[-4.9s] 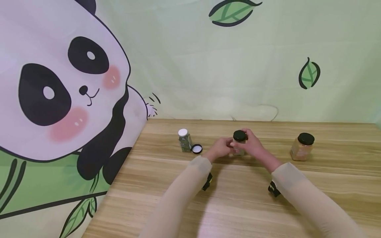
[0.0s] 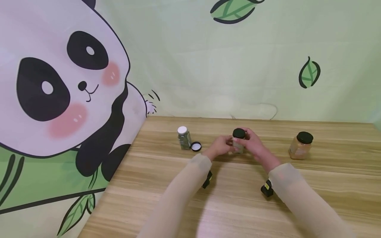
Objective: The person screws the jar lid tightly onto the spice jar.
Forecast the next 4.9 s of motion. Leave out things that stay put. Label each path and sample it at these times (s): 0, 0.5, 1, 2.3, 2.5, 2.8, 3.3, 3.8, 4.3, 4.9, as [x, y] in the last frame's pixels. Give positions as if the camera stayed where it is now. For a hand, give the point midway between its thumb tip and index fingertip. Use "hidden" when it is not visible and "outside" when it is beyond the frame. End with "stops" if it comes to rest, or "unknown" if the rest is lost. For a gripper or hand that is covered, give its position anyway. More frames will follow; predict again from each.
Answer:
left hand: [232, 140] [232, 141] [232, 140] [233, 141] [232, 141] [232, 140] [232, 141] [230, 139] [221, 142] [205, 155]
right hand: [230, 133] [231, 132] [231, 130] [231, 133] [231, 133] [231, 133] [245, 130] [251, 142] [246, 151] [229, 160]

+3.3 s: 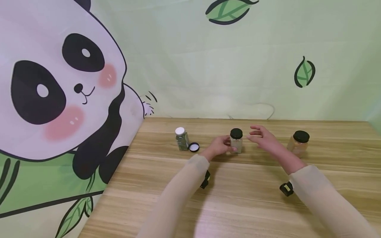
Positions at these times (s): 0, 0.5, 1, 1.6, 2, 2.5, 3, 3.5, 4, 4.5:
left hand: [230, 141] [227, 139] [218, 143] [203, 155] [188, 153] [173, 146] [170, 138] [173, 136] [176, 134] [178, 136]
right hand: [242, 130] [249, 141] [243, 151] [226, 160] [212, 165] [200, 158] [196, 149] [194, 140] [191, 138] [192, 142]

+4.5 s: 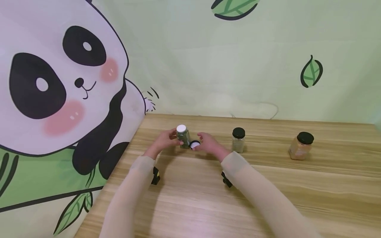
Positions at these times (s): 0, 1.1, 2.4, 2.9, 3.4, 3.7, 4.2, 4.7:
black jar lid: [195, 145] [195, 145] [197, 141] [194, 135] [192, 133] stops
right hand: [193, 140] [193, 143] [194, 141] [192, 135] [188, 134] stops

